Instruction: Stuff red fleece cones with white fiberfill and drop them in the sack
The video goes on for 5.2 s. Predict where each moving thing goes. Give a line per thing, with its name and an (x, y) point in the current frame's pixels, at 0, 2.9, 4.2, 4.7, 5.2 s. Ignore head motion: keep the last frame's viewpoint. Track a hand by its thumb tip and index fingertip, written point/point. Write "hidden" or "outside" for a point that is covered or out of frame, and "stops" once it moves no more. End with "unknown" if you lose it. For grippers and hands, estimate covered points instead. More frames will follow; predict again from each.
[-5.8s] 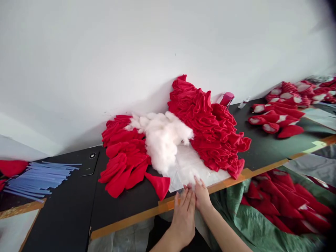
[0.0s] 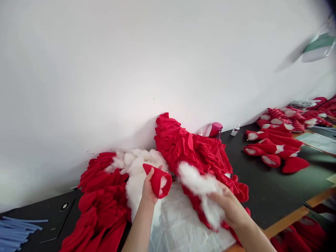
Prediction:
red fleece cone: (159, 181) (132, 217) (131, 242) (120, 240) (133, 239)
left hand: (155, 169)/(162, 168) (130, 211)/(139, 210) (124, 241)/(126, 217) (116, 225)/(121, 222) (129, 231)/(132, 214)
right hand: (200, 188)/(195, 180) (135, 239)/(122, 234) (130, 236)/(132, 228) (136, 241)/(141, 233) outside/(121, 244)

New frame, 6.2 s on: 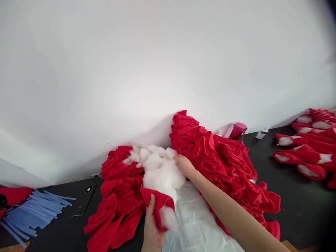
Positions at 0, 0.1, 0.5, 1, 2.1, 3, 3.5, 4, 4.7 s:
red fleece cone: (159, 204) (159, 203) (173, 198) (161, 210) (149, 231) (160, 235) (160, 235) (163, 230) (164, 237)
white fiberfill wad: (169, 218) (168, 214) (180, 197) (169, 234) (151, 231) (159, 233) (160, 230) (163, 228) (165, 235)
left hand: (156, 194)/(159, 194) (155, 190)/(159, 190) (167, 188)/(174, 187) unknown
right hand: (176, 161)/(171, 155) (179, 160)/(174, 154) (188, 203)/(175, 193) (169, 209)/(165, 215) (160, 251)/(158, 235) (171, 229)/(169, 222) (165, 227)/(158, 220) (171, 223)/(168, 214) (172, 233)/(169, 225)

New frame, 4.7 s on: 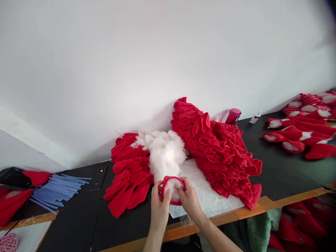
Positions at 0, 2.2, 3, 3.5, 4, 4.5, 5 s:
red fleece cone: (172, 190) (173, 198) (170, 194) (172, 195) (167, 192) (170, 194) (171, 197)
left hand: (167, 191)/(163, 182) (174, 201)/(174, 187) (167, 191)/(166, 178) (167, 188)/(167, 177) (164, 187)/(159, 176) (168, 190)/(170, 181) (169, 192)/(170, 182)
right hand: (178, 187)/(175, 183) (175, 208)/(165, 198) (175, 206)/(163, 202) (173, 200)/(169, 210) (177, 203)/(167, 196) (174, 206)/(164, 193) (172, 206)/(164, 194)

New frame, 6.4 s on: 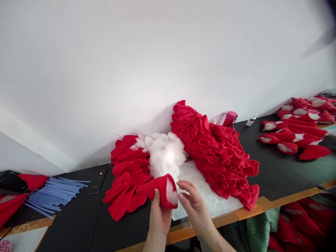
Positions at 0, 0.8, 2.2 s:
red fleece cone: (160, 190) hidden (174, 182)
right hand: (179, 193)/(176, 183) (178, 191)/(176, 195) (184, 180)/(187, 179)

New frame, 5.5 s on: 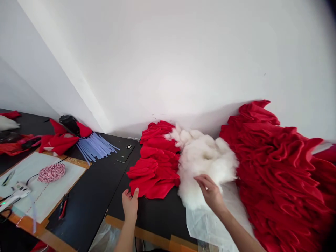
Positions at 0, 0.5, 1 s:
red fleece cone: (143, 186) (143, 191) (96, 190)
left hand: (137, 188)/(132, 190) (131, 188)/(130, 191) (96, 183)/(98, 181)

